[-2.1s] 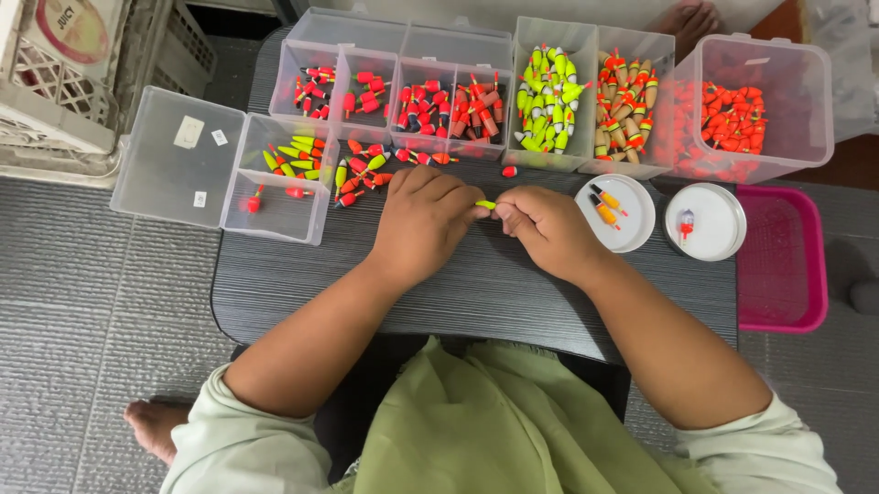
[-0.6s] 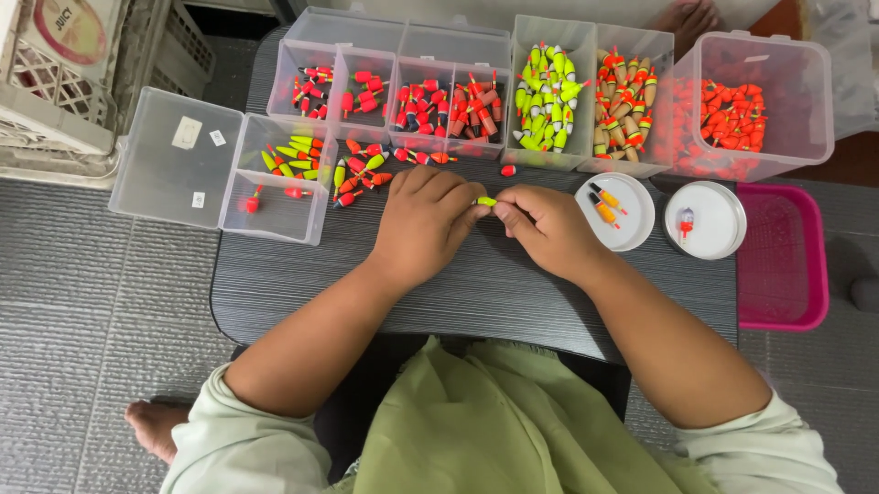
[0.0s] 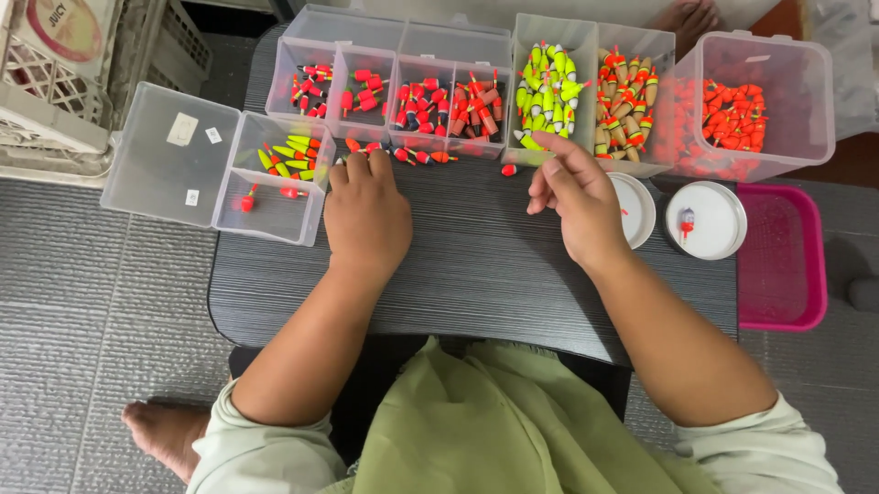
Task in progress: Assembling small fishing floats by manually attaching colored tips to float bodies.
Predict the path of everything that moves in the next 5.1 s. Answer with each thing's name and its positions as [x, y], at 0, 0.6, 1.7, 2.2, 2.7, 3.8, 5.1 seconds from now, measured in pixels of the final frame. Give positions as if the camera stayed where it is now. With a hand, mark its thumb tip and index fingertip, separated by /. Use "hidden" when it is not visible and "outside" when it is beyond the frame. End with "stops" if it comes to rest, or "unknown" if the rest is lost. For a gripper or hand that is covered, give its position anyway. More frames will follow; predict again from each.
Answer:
orange fishing float: [431, 195] [487, 211] [493, 210] [494, 209] [494, 207] [507, 174] hidden
orange fishing float: [441, 156] [441, 156] [441, 156] [441, 156] [441, 156] [441, 156] [478, 208]
left hand: [387, 194]/[376, 169] [468, 218]/[472, 193] [480, 209]/[474, 203] [481, 211]/[474, 206] [479, 207]/[473, 207] [472, 196]/[474, 181] [483, 212]/[474, 196]
right hand: [551, 164]/[539, 135] [489, 218]/[487, 199] [493, 210]/[491, 214] [492, 211]/[489, 207] [483, 221]/[488, 199] [519, 189]/[507, 194] [491, 211]/[491, 205]

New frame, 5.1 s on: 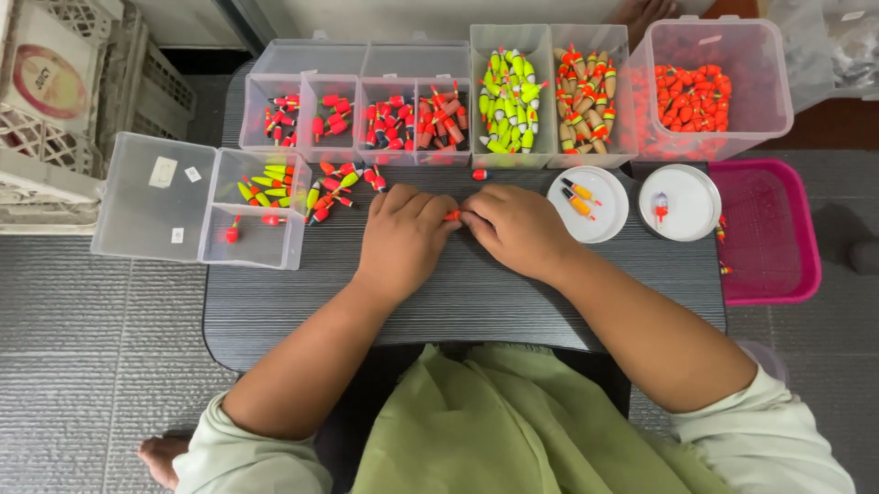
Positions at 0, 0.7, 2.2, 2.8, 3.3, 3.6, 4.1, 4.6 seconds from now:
orange fishing float: [452, 215] [461, 211] [456, 209] [624, 87] hidden hidden hidden hidden
yellow and white fishing float: [350, 178] [350, 178] [350, 178] [350, 178] [395, 189] [422, 196] [469, 207] [469, 206]
left hand: [459, 218]/[450, 204] [466, 217]/[454, 205] [458, 212]/[451, 202] [406, 198]/[392, 176] [383, 197]/[379, 183] [458, 230]/[441, 197] [449, 216]/[456, 223] [449, 214]/[453, 215]
right hand: [467, 217]/[468, 211] [472, 206]/[470, 213] [473, 208]/[466, 212] [634, 114]/[606, 117] [521, 167]/[506, 152] [465, 227]/[453, 214] [472, 213]/[472, 197] [471, 211]/[473, 197]

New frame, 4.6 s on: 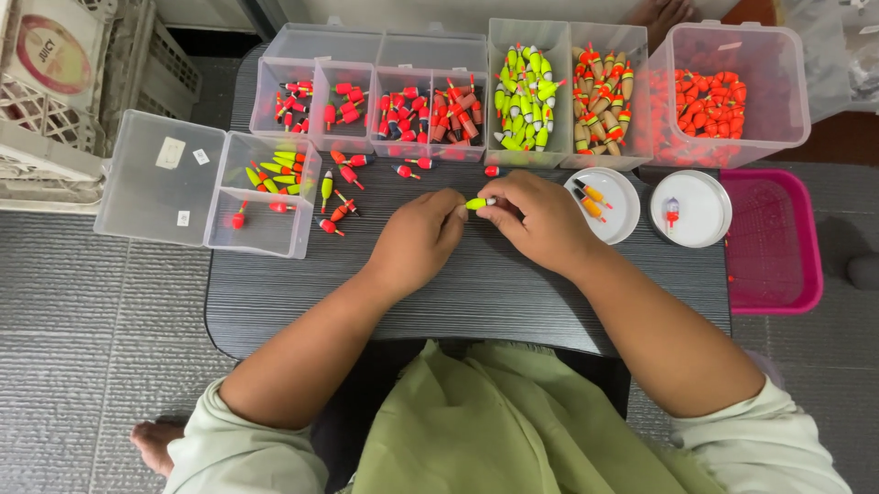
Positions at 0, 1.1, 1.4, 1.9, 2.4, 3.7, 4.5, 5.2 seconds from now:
yellow and white fishing float: [479, 203] [479, 205] [478, 207] [520, 142] hidden hidden hidden hidden
round red fishing float: [405, 172] [405, 172] [405, 172] [416, 180] [425, 188] [472, 215] stops
left hand: [460, 209]/[463, 211] [460, 209]/[466, 211] [459, 209]/[465, 209] [426, 192]/[433, 172] [426, 191]/[424, 185] [473, 220]/[459, 208] [476, 221]/[468, 201] [469, 213]/[459, 205]
right hand: [482, 208]/[485, 193] [482, 210]/[482, 197] [482, 207]/[485, 205] [541, 161]/[519, 160] [505, 194]/[491, 167] [488, 207]/[487, 224] [483, 208]/[481, 216] [487, 205]/[481, 212]

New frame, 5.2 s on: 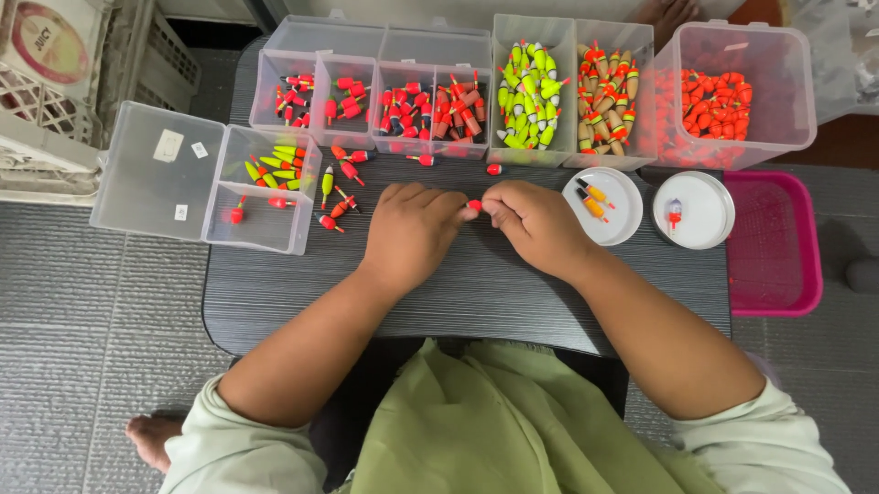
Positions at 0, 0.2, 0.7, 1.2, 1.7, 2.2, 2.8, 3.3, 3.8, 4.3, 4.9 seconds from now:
round red fishing float: [474, 206] [475, 207] [406, 142] hidden hidden hidden hidden hidden hidden hidden hidden
red and black fishing float: [424, 159] [424, 159] [424, 159] [429, 159] [433, 159] [472, 197] [479, 209] stops
left hand: [472, 210]/[462, 202] [472, 209]/[466, 204] [405, 153]/[408, 157] [430, 177]/[430, 163] [428, 186]/[422, 161] [455, 200]/[454, 188] [468, 209]/[469, 206] stops
right hand: [490, 202]/[484, 209] [490, 198]/[490, 224] [486, 205]/[477, 203] [478, 213]/[474, 204] [479, 219]/[474, 212] [486, 218]/[483, 195] [483, 207]/[491, 213] stops

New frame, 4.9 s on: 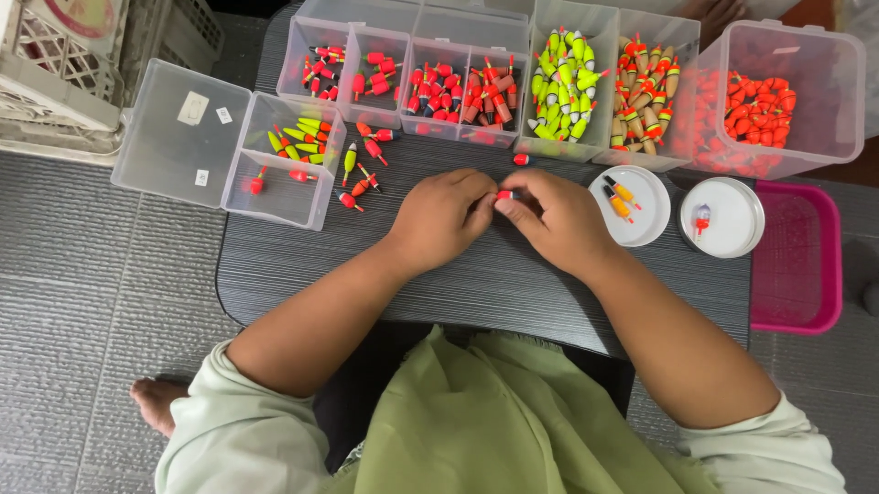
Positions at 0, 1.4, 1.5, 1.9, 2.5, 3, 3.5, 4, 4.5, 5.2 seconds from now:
red and black fishing float: [505, 196] [502, 200] [502, 197] [427, 126] hidden hidden hidden hidden hidden hidden
slim red and black fishing float: [361, 187] [361, 187] [361, 187] hidden hidden hidden [485, 207] [496, 203] stops
left hand: [493, 196]/[493, 196] [491, 199]/[492, 198] [489, 199]/[491, 198] [436, 146]/[428, 110] [388, 195]/[372, 164] [458, 219]/[466, 198] [467, 209]/[468, 195] [481, 208]/[478, 199] [485, 206]/[480, 197] [490, 208]/[490, 196]
right hand: [501, 202]/[506, 184] [507, 197]/[507, 196] [508, 195]/[504, 194] [507, 197]/[503, 189] [505, 202]/[501, 197] [502, 204]/[501, 200] [499, 209]/[498, 196] [507, 210]/[506, 200] stops

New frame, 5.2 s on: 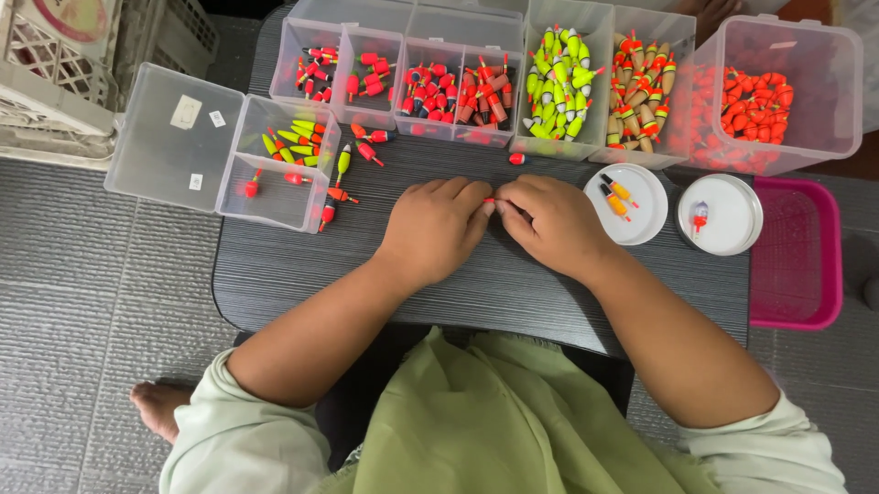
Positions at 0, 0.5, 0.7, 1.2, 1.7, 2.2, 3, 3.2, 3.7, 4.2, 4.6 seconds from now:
slim red and black fishing float: [489, 200] [488, 201] [489, 201] [492, 200] [492, 197] [491, 195] [388, 139] hidden hidden hidden hidden
red teardrop fishing float: [367, 151] [367, 151] [367, 151] [367, 151] [367, 151] [367, 151] [367, 151] [367, 151] [434, 185] [499, 218] [487, 209]
left hand: [485, 206]/[485, 194] [485, 206]/[484, 192] [486, 205]/[484, 194] [486, 200]/[482, 189] [484, 200]/[485, 187] [486, 196]/[490, 184] [395, 125]/[393, 114] [341, 83]/[301, 44] [377, 177]/[383, 145] [492, 214]/[489, 177] [483, 196]/[487, 201]
right hand: [505, 205]/[499, 203] [501, 204]/[500, 203] [503, 202]/[500, 202] [505, 201]/[497, 198] [502, 202]/[498, 196] [501, 196]/[499, 192] [511, 190]/[505, 185] [512, 190]/[507, 183] [517, 195]/[511, 185] [508, 207]/[498, 193] [506, 207]/[499, 198]

